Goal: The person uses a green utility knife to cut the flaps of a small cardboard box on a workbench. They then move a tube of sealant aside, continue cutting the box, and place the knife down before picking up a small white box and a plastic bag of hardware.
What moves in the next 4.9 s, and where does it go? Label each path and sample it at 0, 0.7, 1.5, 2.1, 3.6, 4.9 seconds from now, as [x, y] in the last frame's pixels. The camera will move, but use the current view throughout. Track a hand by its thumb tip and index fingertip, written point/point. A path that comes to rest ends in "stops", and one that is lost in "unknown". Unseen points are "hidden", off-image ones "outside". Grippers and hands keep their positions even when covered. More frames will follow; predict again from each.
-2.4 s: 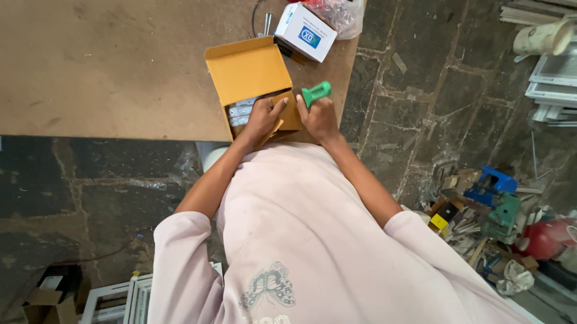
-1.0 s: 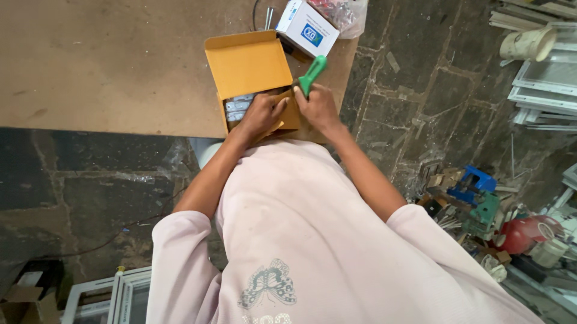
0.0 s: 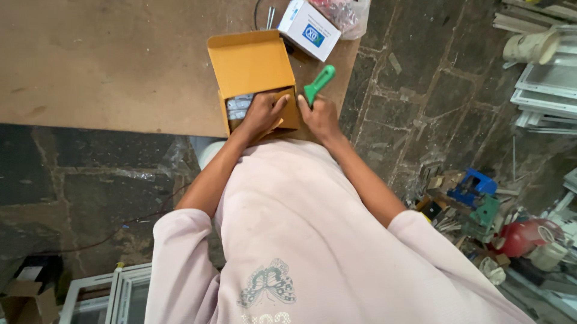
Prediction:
green-handled scraper knife: [315, 87] [314, 95] [334, 90] [324, 100] [258, 88] [305, 45]
yellow cardboard flap piece: [284, 112] [285, 107] [278, 105] [260, 112] [237, 104] [254, 80]
left hand: [288, 97]/[278, 106] [286, 91]/[274, 103] [282, 90]/[270, 101] [256, 93]/[259, 95] [235, 95]/[235, 77] [256, 94]/[251, 69]
right hand: [299, 97]/[306, 101] [298, 104]/[306, 108] [314, 107]/[328, 118] [304, 114]/[309, 120] [258, 121]/[258, 103] [286, 71]/[283, 50]

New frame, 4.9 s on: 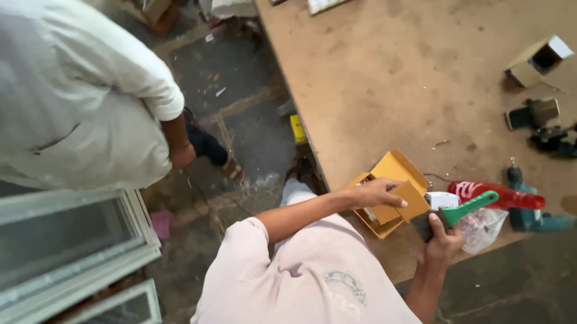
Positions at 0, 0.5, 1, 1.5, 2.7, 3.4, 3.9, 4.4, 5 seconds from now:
green-handled scraper knife: [457, 213] [465, 197] [471, 219] [472, 253] [430, 229] [445, 251] [424, 245] [436, 261] [416, 249]
yellow cardboard flap piece: [408, 200] [406, 200] [390, 196] [409, 216] [410, 207] [412, 239] [394, 247] [419, 229] [412, 232]
left hand: [403, 205]/[409, 195] [406, 205]/[409, 210] [381, 180]/[392, 194] [417, 207]/[422, 219] [423, 191]/[427, 204] [414, 238]/[425, 243] [408, 250]/[407, 251] [424, 242]/[428, 244] [412, 244]/[420, 245]
right hand: [432, 213]/[440, 204] [436, 204]/[446, 194] [433, 213]/[442, 207] [459, 240]/[449, 240] [419, 227]/[420, 228] [430, 247]/[441, 240] [418, 250]/[429, 235] [414, 251]/[462, 244] [395, 244]/[448, 233]

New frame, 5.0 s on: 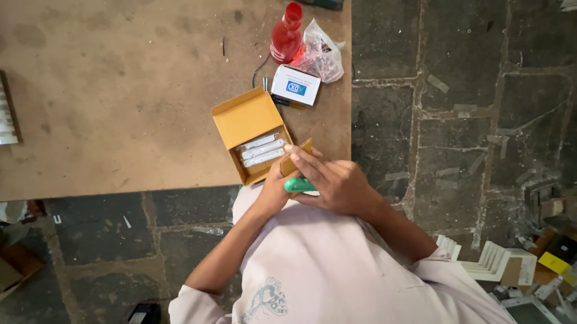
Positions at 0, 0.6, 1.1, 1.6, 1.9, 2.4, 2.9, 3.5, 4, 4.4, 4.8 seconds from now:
green-handled scraper knife: [300, 185] [298, 185] [311, 175] [347, 171] [359, 182] [360, 175] [311, 180] [312, 157] [299, 156] [370, 127] [334, 143]
yellow cardboard flap piece: [296, 160] [297, 161] [287, 158] [279, 152] [279, 151] [282, 149] [248, 152] [219, 132] [224, 139] [187, 128] [218, 128]
left hand: [304, 169]/[312, 156] [304, 171]/[310, 170] [296, 156]/[302, 153] [285, 144]/[293, 137] [284, 142]/[292, 135] [290, 140]/[299, 132] [253, 149]/[265, 141] [225, 126]/[231, 118] [227, 127]/[236, 124] [182, 114]/[184, 118] [203, 118]/[224, 111]
right hand: [291, 196]/[296, 152] [291, 201]/[291, 152] [296, 190]/[310, 143] [337, 182]/[333, 176] [344, 203]/[339, 197] [325, 162]/[327, 156] [292, 174]/[295, 167] [295, 162]/[293, 147] [281, 165]/[280, 148] [359, 110]/[333, 99] [305, 142]/[302, 141]

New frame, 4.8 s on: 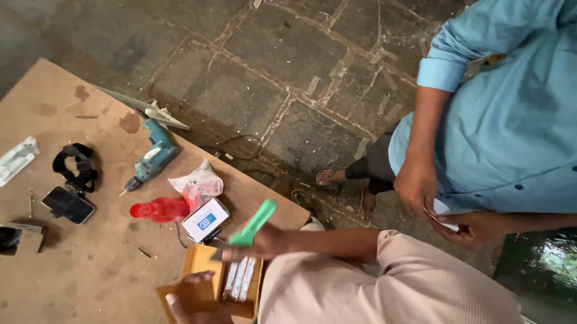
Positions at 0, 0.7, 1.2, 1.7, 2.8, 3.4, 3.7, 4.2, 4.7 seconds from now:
green-handled scraper knife: [247, 232] [249, 260] [247, 249] [257, 268] [266, 271] [266, 270] [269, 262] [281, 232] [251, 254]
yellow cardboard flap piece: [188, 299] [209, 279] [210, 285] [214, 280] [210, 282] [203, 271] [201, 262] [135, 288] [185, 261]
left hand: [170, 306]/[180, 284] [192, 289]/[201, 264] [174, 311]/[210, 257] [192, 313]/[217, 258] [183, 309]/[213, 262] [175, 298]/[203, 251] [175, 287]/[205, 245] outside/[138, 264] [150, 295]/[187, 236]
right hand: [224, 261]/[226, 257] [229, 281]/[226, 280] [219, 275]/[233, 271] [225, 281]/[235, 277] [240, 283]/[248, 279] [236, 276]/[235, 273] [238, 268]/[243, 266] [254, 246]/[270, 245] [203, 268]/[209, 265]

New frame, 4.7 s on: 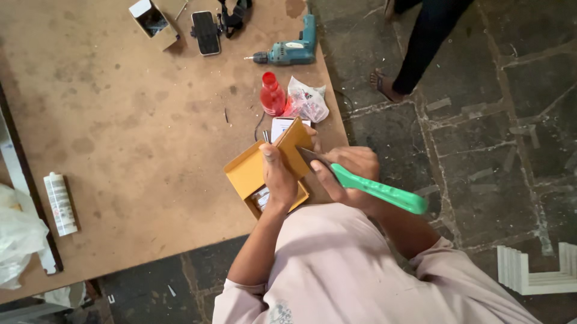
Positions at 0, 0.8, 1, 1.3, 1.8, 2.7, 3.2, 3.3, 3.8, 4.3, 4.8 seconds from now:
green-handled scraper knife: [361, 183] [353, 193] [334, 193] [368, 199] [348, 187] [341, 191] [342, 183] [337, 184] [327, 190] [339, 207] [347, 200]
yellow cardboard flap piece: [294, 148] [295, 149] [299, 151] [280, 132] [291, 147] [268, 149] [263, 175] [263, 172] [273, 167] [237, 160] [284, 166]
left hand: [262, 148]/[303, 132] [271, 154]/[310, 137] [274, 166]/[307, 136] [233, 123]/[282, 116] [258, 145]/[304, 135] [236, 148]/[261, 138] [231, 166]/[271, 156] [232, 169]/[272, 159] [239, 175]/[286, 159] [192, 161]/[237, 127] [263, 158]/[285, 143]
right hand: [316, 161]/[320, 164] [318, 171]/[319, 171] [311, 184]/[319, 185] [334, 185]/[344, 191] [309, 165]/[315, 168] [325, 193]/[335, 197] [313, 181]/[314, 176] [305, 182]/[303, 178] [289, 178]/[290, 176] [312, 198]/[313, 197] [301, 179]/[300, 173]

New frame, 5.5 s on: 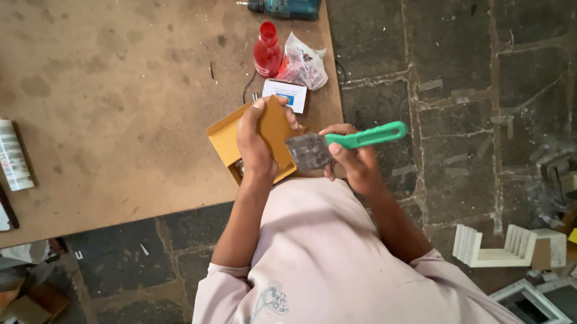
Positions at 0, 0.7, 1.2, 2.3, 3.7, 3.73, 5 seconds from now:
green-handled scraper knife: [346, 141] [345, 168] [368, 174] [353, 183] [331, 163] [326, 168] [326, 171]
yellow cardboard flap piece: [275, 131] [290, 135] [300, 140] [301, 143] [272, 163] [275, 163] [289, 149]
left hand: [258, 104]/[283, 102] [272, 117]/[294, 112] [278, 115]/[310, 118] [278, 119]/[314, 126] [254, 142]/[270, 144] [259, 141]/[274, 142] [273, 129]/[289, 128]
right hand: [334, 146]/[326, 133] [328, 185]/[330, 142] [332, 165]/[333, 155] [318, 155]/[320, 152] [309, 163]/[311, 160] [306, 165]/[307, 161] [299, 162]/[301, 158]

